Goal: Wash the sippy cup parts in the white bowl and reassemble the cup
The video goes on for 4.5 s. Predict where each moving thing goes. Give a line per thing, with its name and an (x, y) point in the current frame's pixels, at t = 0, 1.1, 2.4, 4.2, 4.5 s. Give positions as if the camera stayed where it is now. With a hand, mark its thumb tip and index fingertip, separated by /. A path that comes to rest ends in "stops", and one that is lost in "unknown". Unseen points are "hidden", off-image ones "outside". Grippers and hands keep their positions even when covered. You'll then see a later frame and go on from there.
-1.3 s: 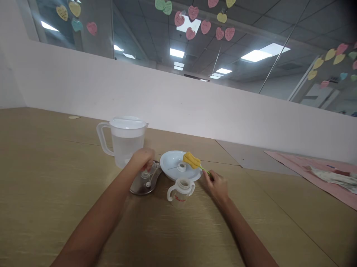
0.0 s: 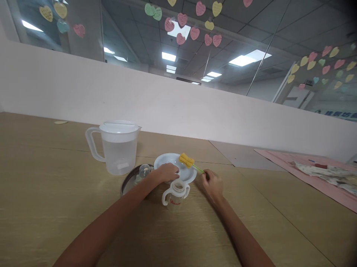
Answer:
yellow sponge brush with green handle: (196, 168) (199, 169) (195, 173) (200, 166) (207, 164)
white screw collar ring: (177, 171) (185, 155) (180, 163) (137, 182) (137, 182)
clear sippy cup with white handles: (177, 193) (177, 193) (177, 193) (179, 196) (176, 154)
left hand: (178, 178)/(179, 179) (182, 159)/(186, 150) (179, 167)/(184, 159) (185, 209)/(191, 185) (184, 166)/(185, 149)

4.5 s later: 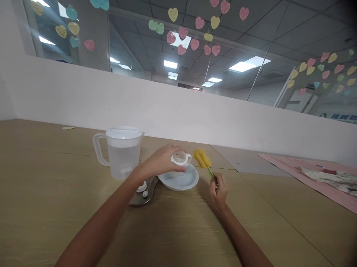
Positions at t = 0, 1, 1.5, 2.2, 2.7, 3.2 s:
yellow sponge brush with green handle: (209, 168) (195, 173) (197, 179) (201, 187) (203, 191) (203, 191)
clear sippy cup with white handles: (178, 159) (171, 160) (196, 174) (193, 201) (190, 200) (190, 200)
left hand: (186, 171)/(186, 154) (177, 164)/(184, 163) (204, 180)/(201, 158) (201, 209)/(200, 193) (151, 179)/(151, 183) (153, 181)/(154, 182)

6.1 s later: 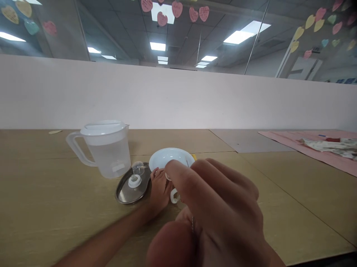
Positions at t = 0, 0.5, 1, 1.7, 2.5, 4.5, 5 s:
clear spout with weighted straw: hidden hidden (170, 175) (167, 172) (162, 174) hidden hidden

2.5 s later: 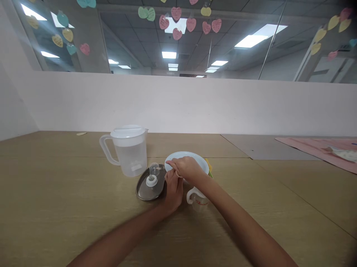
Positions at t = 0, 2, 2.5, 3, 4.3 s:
right hand: (171, 167)/(170, 165) (172, 174)/(178, 180) (172, 167)/(176, 171) (176, 173)/(181, 178) (176, 173)/(182, 180)

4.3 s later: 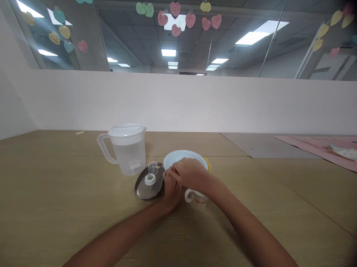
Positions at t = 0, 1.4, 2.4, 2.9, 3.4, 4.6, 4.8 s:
right hand: (175, 172)/(181, 179) (177, 173)/(182, 180) (182, 169)/(184, 172) (186, 170)/(184, 175) (186, 171)/(185, 176) (181, 168)/(187, 179) (179, 168)/(185, 176)

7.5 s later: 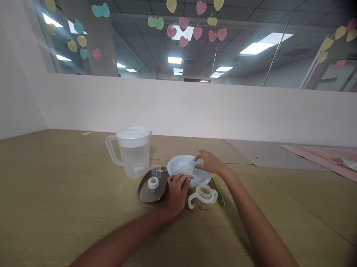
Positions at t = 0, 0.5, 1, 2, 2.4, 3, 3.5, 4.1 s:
clear sippy cup with white handles: (203, 199) (203, 199) (203, 199) (207, 202) (210, 202) (210, 202) (207, 200) (208, 199)
clear spout with weighted straw: (187, 170) (187, 170) (188, 174) hidden hidden (195, 171) (214, 154) (198, 192)
left hand: (189, 177)/(194, 181) (188, 177)/(194, 182) (187, 177)/(193, 180) (202, 209)/(205, 190) (212, 214)/(213, 191) (212, 217)/(214, 191) (208, 213)/(214, 187) (207, 213)/(215, 200)
right hand: (197, 166)/(195, 161) (193, 166)/(189, 164) (191, 179)/(184, 178) (189, 182)/(185, 183) (199, 174)/(195, 174) (199, 177)/(196, 177) (212, 153)/(209, 153) (208, 168)/(205, 169)

